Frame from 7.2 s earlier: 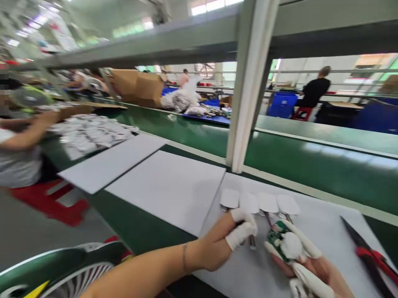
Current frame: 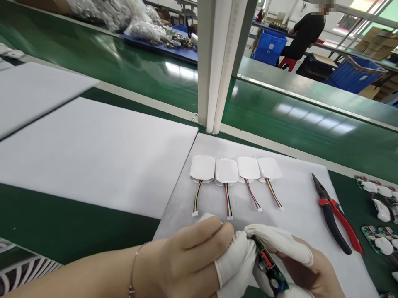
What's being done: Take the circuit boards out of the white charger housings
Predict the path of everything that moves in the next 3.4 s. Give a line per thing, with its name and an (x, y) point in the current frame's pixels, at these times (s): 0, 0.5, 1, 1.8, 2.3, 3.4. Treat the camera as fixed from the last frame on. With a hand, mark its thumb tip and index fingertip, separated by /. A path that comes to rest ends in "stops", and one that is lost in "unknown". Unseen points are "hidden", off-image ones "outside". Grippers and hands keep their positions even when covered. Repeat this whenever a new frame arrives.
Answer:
white charger housing: (208, 222) (225, 232) (245, 231) (226, 231) (233, 246) (247, 248)
green circuit board with wired white cap: (269, 267) (276, 238) (284, 222) (255, 240) (253, 247) (256, 223)
left hand: (239, 275)/(242, 259) (230, 245)/(217, 217) (257, 286)/(252, 217) (215, 235)/(245, 219) (249, 279)/(256, 235) (281, 283)/(262, 255)
right hand: (285, 296)/(262, 235) (295, 222)/(285, 220) (288, 234)/(287, 201) (258, 256)/(256, 226) (272, 273)/(280, 240) (243, 254)/(259, 224)

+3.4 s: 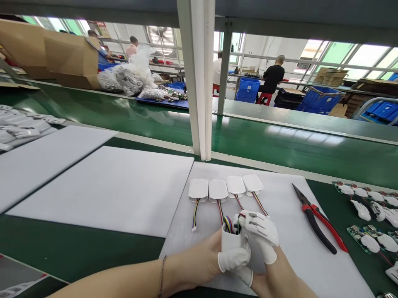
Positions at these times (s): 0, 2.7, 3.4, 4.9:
white charger housing: (232, 243) (229, 268) (226, 266) (227, 271)
green circuit board with wired white cap: (238, 224) (241, 264) (234, 260) (235, 262)
red and black needle-nose pliers: (313, 214) (313, 211) outside (281, 263)
left hand: (252, 258)/(247, 251) (224, 281)/(244, 261) (218, 264)/(230, 258) (220, 265)/(233, 250)
right hand: (235, 258)/(239, 222) (318, 240)/(315, 226) outside (311, 281)/(297, 279)

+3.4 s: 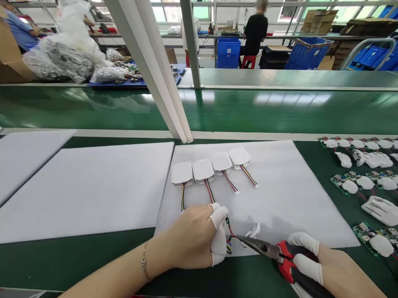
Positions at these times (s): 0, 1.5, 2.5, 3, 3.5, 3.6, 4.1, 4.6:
green circuit board with wired white cap: (228, 230) (228, 231) (229, 232) (229, 226) (227, 233) (226, 235) (229, 239) (232, 239)
red and black needle-nose pliers: (280, 254) (272, 222) (262, 217) (267, 219) (279, 273) (274, 269) (275, 260) (269, 259)
left hand: (212, 237)/(222, 230) (215, 237)/(225, 222) (213, 241)/(221, 229) (220, 235)/(227, 221) (222, 235)/(228, 219) (220, 236)/(227, 219) (222, 236)/(232, 221) (225, 236)/(237, 223)
right hand: (300, 274)/(282, 268) (299, 232)/(287, 232) (286, 217)/(280, 223) (298, 242)/(295, 236) outside outside (303, 296)/(291, 287) (280, 274)/(289, 279)

